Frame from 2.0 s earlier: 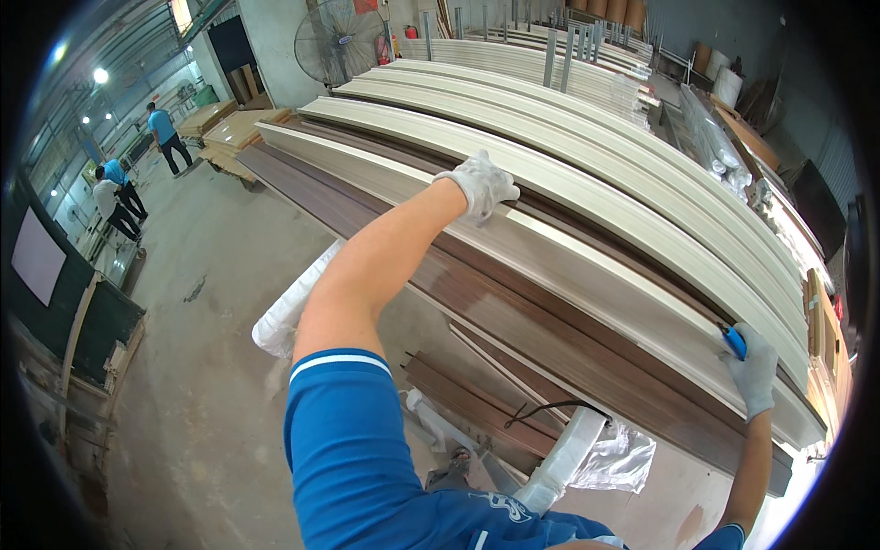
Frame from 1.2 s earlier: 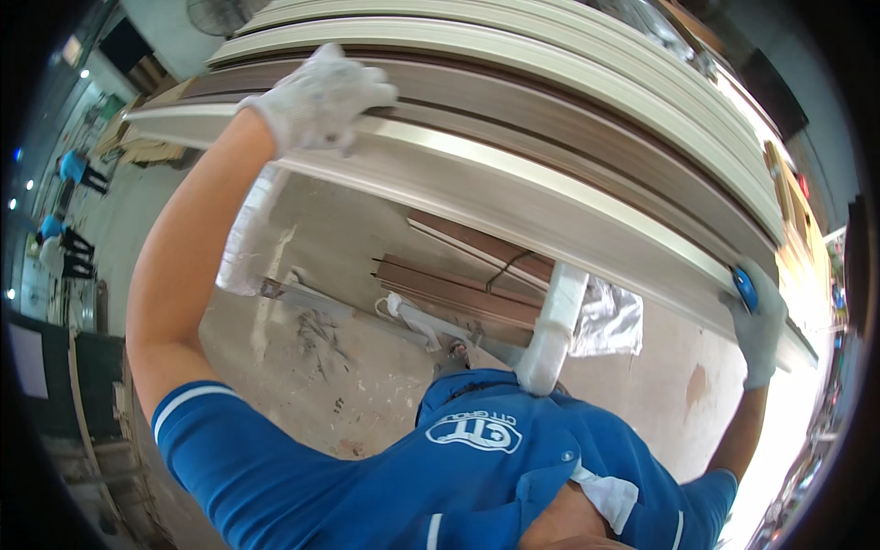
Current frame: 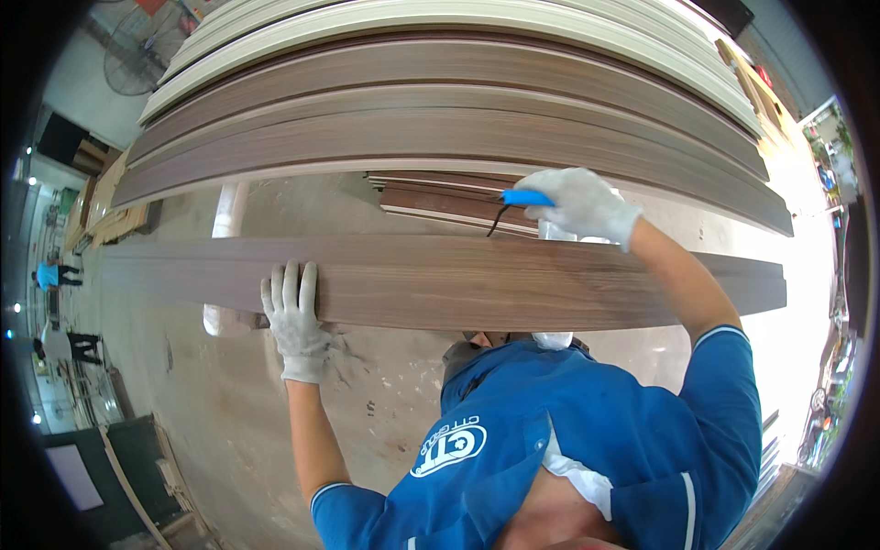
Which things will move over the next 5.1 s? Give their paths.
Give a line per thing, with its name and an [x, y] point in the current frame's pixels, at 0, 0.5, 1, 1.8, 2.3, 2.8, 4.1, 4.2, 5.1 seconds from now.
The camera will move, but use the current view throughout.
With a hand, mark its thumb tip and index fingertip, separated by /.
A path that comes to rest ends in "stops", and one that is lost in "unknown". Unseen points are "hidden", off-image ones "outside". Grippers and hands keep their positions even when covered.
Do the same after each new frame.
long brown wood-grain frame board: [447, 282] [408, 224] stops
black rubber seal strip: [496, 220] [523, 219] [622, 185] [200, 302] [184, 281] [151, 327] [123, 250] [123, 250] [119, 257]
blue utility knife: [528, 198] [503, 201] [732, 145] [563, 182] [163, 210] [134, 277] [126, 240] [127, 242] [120, 247]
left hand: [333, 305]/[311, 266] [435, 274]/[405, 242] [517, 224]/[507, 218] [112, 336]/[113, 328] [139, 297]/[144, 283] [142, 315]/[150, 312] [110, 253]/[112, 249] stops
right hand: [532, 210]/[527, 193] [532, 198]/[531, 194] [692, 165]/[692, 150] [553, 194]/[559, 179] [151, 213]/[160, 189] [102, 277]/[90, 252] [126, 250]/[129, 242] [127, 251]/[129, 244] [120, 253]/[122, 250]

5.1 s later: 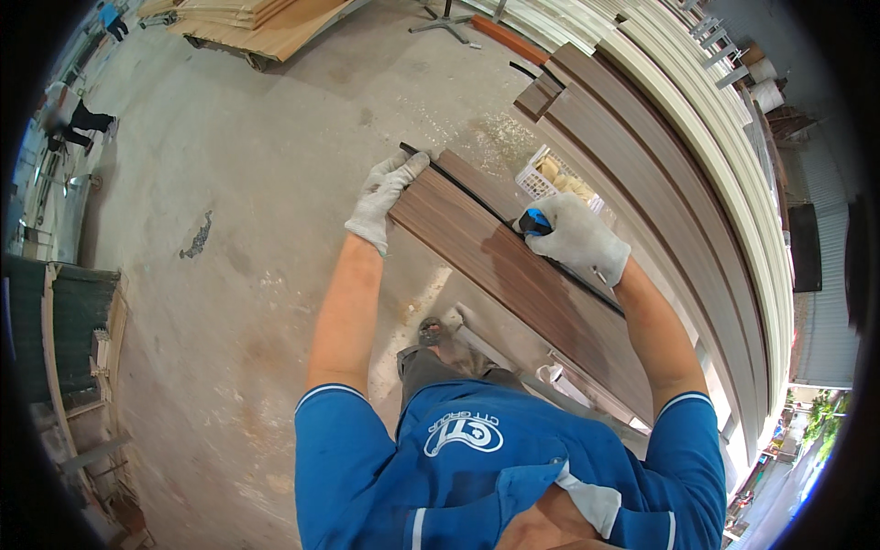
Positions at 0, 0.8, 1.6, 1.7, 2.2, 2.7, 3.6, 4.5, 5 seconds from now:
black rubber seal strip: [577, 282] [556, 260] [572, 268] [570, 267] [576, 271] [616, 313] [687, 350] [646, 340] [608, 312]
blue utility knife: [535, 223] [460, 154] [484, 153] [489, 166] [454, 156] [593, 278] [744, 367] [546, 208] [454, 164]
left hand: [425, 156]/[429, 155] [424, 157]/[429, 159] [420, 157]/[426, 159] [420, 158]/[426, 160] [415, 156]/[421, 155] [411, 155]/[414, 156] [673, 344]/[670, 339] [693, 386]/[700, 368] [693, 402]/[699, 386]
right hand: [534, 238]/[531, 230] [448, 171]/[453, 170] [486, 169]/[483, 149] [489, 176]/[488, 161] [459, 167]/[458, 152] [600, 287]/[591, 264] [741, 374]/[747, 354] [550, 218]/[539, 195] [466, 171]/[457, 157]

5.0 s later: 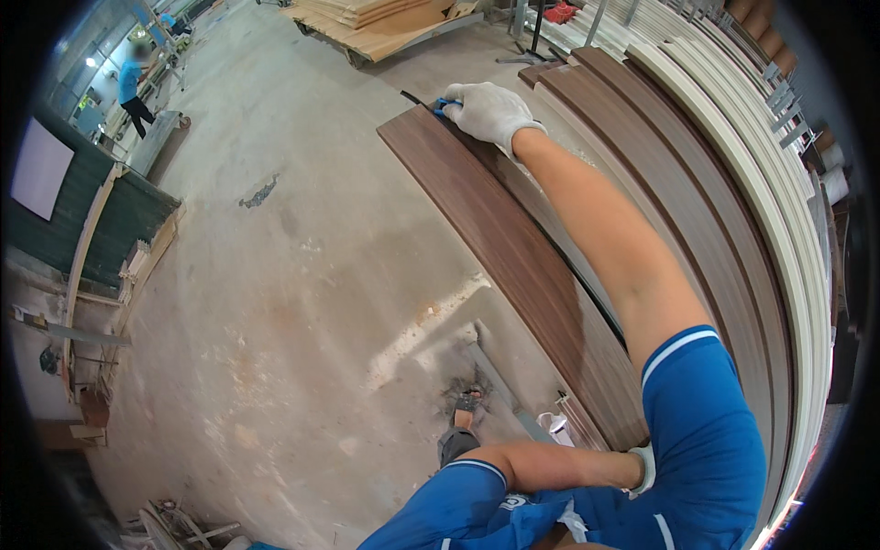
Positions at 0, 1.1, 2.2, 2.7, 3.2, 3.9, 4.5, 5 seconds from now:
black rubber seal strip: [612, 327] [658, 391] [673, 432] [670, 437] [689, 477] [679, 455] [692, 484] [693, 496]
blue utility knife: [445, 106] [661, 370] [646, 355] [726, 427] [762, 482] [670, 400] [699, 476] [763, 504]
left hand: [693, 463]/[706, 446] [675, 440]/[676, 431] [689, 477]/[690, 468] [694, 482]/[690, 474] [707, 533]/[709, 526] [714, 539]/[722, 532] [712, 527]/[711, 522] [712, 531]/[710, 522]
right hand: [451, 110]/[452, 105] [659, 373]/[654, 349] [649, 367]/[648, 342] [721, 440]/[727, 417] [753, 490]/[767, 470] [678, 407]/[671, 390] [700, 484]/[703, 469] [756, 509]/[767, 495]

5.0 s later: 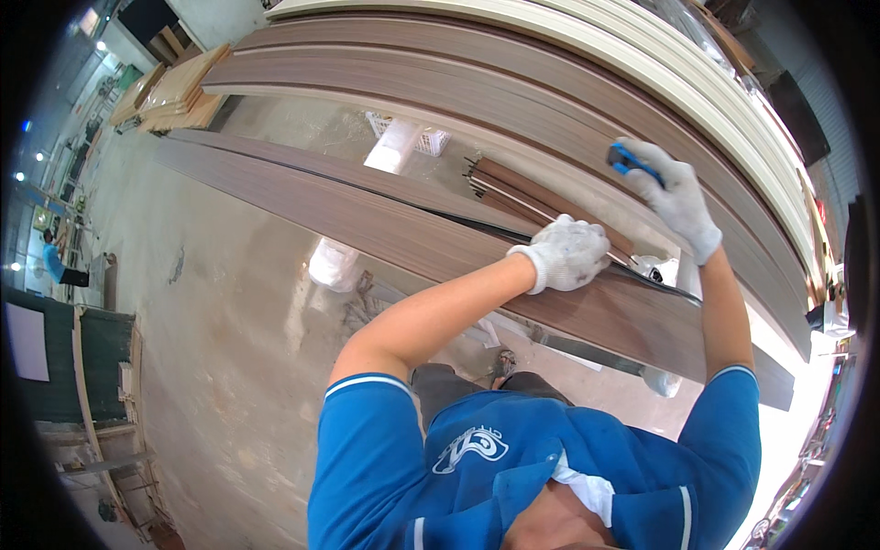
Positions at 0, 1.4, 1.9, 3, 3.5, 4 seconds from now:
black rubber seal strip: [474, 225] [485, 227] [499, 233] [602, 283] [616, 286] [552, 260]
blue utility knife: [633, 162] [509, 225] [614, 269] [757, 245] [787, 287] [610, 249]
left hand: [604, 268]/[593, 260] [687, 321]/[684, 311] [683, 317]/[682, 306] [695, 311]/[686, 307] [736, 334]/[731, 330] [744, 344]/[746, 334]
right hand: [628, 177]/[618, 145] [521, 233]/[505, 214] [619, 276]/[605, 257] [752, 256]/[753, 226] [784, 296]/[787, 270] [617, 258]/[600, 241]

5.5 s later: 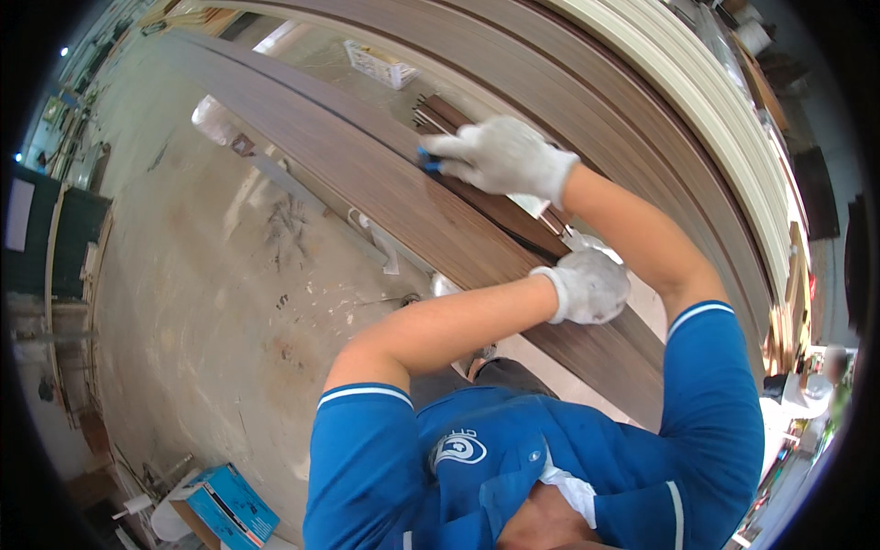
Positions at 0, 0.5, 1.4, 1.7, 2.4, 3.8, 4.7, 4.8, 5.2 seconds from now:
long brown wood-grain frame board: [357, 158] [357, 158] [387, 169] [380, 182] [393, 184] stops
black rubber seal strip: [382, 142] [452, 180] [485, 215] [474, 213] [506, 234] [426, 179] [445, 194] [449, 197] [500, 237]
blue utility knife: [432, 159] [719, 302] [723, 438] [715, 437] [716, 431] [444, 154] [568, 274] [589, 293] [692, 313]
left hand: [610, 302]/[602, 294] [658, 358]/[648, 343] [659, 360]/[657, 343] [646, 348]/[640, 332] [660, 357]/[661, 349] [676, 378]/[682, 354] [665, 380]/[670, 368] [667, 380]/[672, 368] [690, 376]/[683, 366]
right hand: [442, 169]/[432, 150] [714, 315]/[721, 284] [721, 433]/[715, 430] [710, 432]/[704, 433] [708, 427]/[706, 425] [450, 162]/[444, 143] [579, 286]/[569, 256] [600, 305]/[591, 278] [685, 340]/[670, 315]

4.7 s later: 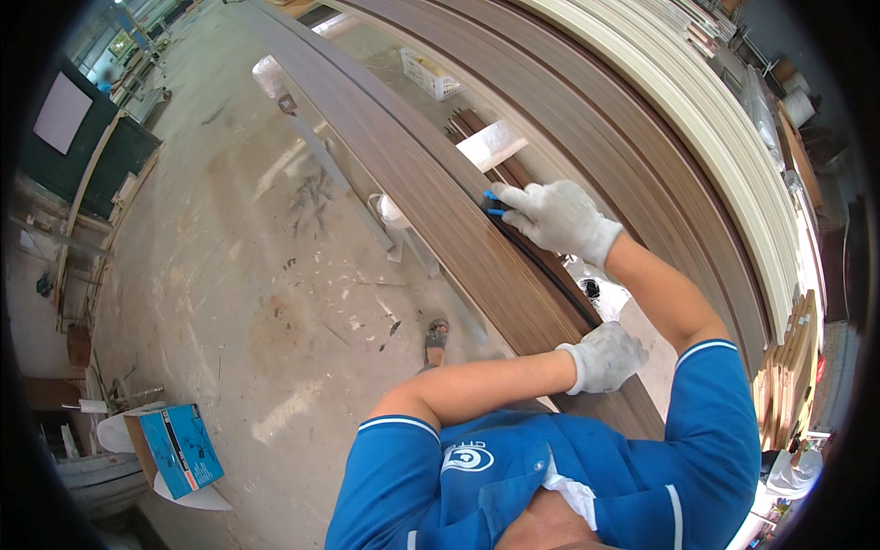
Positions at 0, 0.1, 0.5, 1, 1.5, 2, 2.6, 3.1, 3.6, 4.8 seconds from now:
long brown wood-grain frame board: [385, 151] [385, 151] [385, 151] [385, 151] [385, 151] [385, 151] [385, 151] [385, 151] [385, 151] [448, 254]
black rubber seal strip: [413, 137] [414, 139] [436, 159] [460, 183] [471, 195] [438, 161] [433, 156] [452, 172] [547, 275] [612, 383]
blue utility knife: [498, 205] [518, 227] [643, 277] [686, 381] [681, 395] [553, 230] [533, 245] [608, 342] [676, 394] [673, 470]
left hand: [618, 371]/[626, 360] [619, 370]/[627, 359] [645, 364]/[637, 350] [634, 372]/[635, 360] [635, 397]/[638, 386] [634, 402]/[627, 391] [632, 404]/[628, 395] [632, 408]/[629, 395] [641, 401]/[645, 393] [633, 487]/[624, 464]
right hand: [508, 218]/[500, 189] [530, 243]/[520, 212] [632, 305]/[618, 279] [669, 402]/[673, 390] [668, 410]/[668, 399] [559, 246]/[546, 218] [539, 256]/[531, 231] [616, 349]/[608, 327] [660, 416]/[657, 395] [661, 480]/[664, 470]

